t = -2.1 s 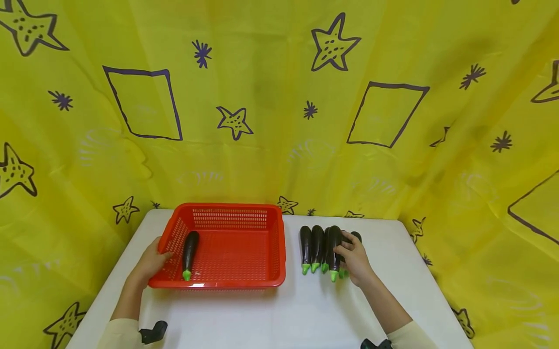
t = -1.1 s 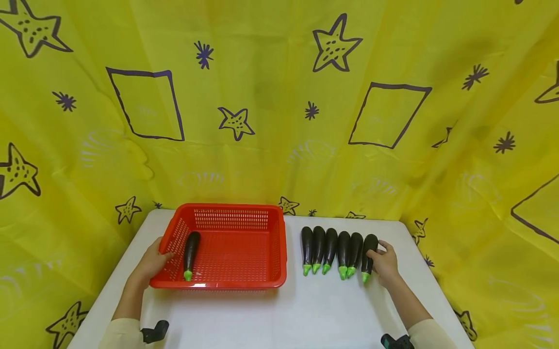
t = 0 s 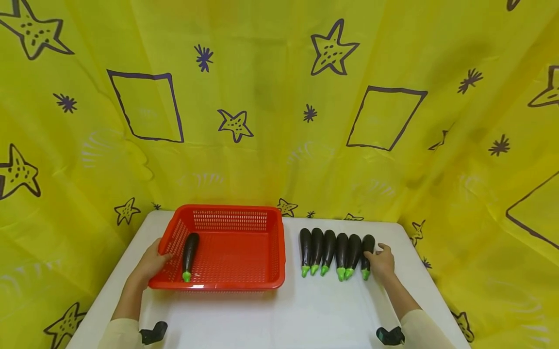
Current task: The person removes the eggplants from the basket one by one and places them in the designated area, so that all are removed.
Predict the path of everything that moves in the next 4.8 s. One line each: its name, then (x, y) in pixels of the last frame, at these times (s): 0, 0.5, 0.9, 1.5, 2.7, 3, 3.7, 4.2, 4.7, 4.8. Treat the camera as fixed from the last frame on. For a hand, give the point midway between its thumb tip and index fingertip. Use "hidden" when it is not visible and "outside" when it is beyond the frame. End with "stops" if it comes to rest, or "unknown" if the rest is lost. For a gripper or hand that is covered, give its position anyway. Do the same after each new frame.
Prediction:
right hand: (379, 249) (379, 248) (361, 241) (317, 243) (261, 242) (248, 237) (230, 232) (217, 231) (205, 234) (203, 234)

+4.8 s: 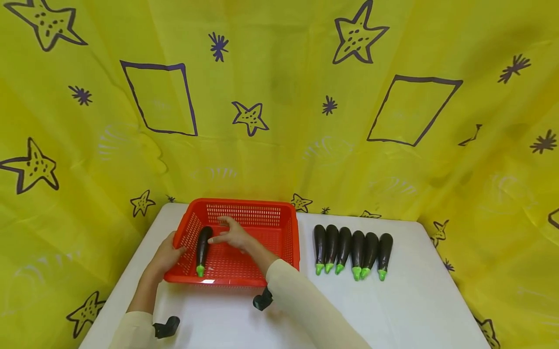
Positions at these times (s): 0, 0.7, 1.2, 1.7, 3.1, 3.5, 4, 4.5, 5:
dark purple eggplant with green stem: (203, 248) (203, 248) (203, 250) (206, 250) (217, 245) (234, 246) (255, 243) (273, 248) (293, 256)
right hand: (217, 229) (213, 238) (210, 240) (208, 240) (219, 230) (237, 232) (258, 226) (277, 229) (298, 237)

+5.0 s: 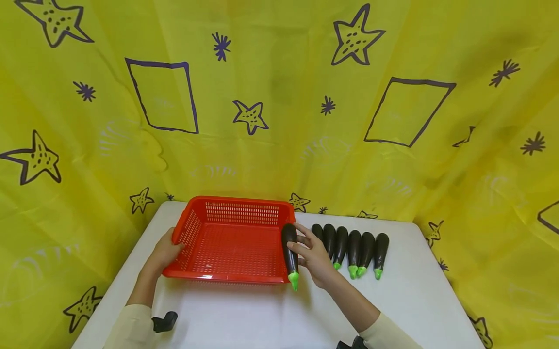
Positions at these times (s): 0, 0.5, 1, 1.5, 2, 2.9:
dark purple eggplant with green stem: (291, 253) (321, 254) (344, 265) (369, 267) (392, 262) (393, 258)
right hand: (296, 234) (329, 238) (353, 250) (380, 253) (405, 247) (407, 246)

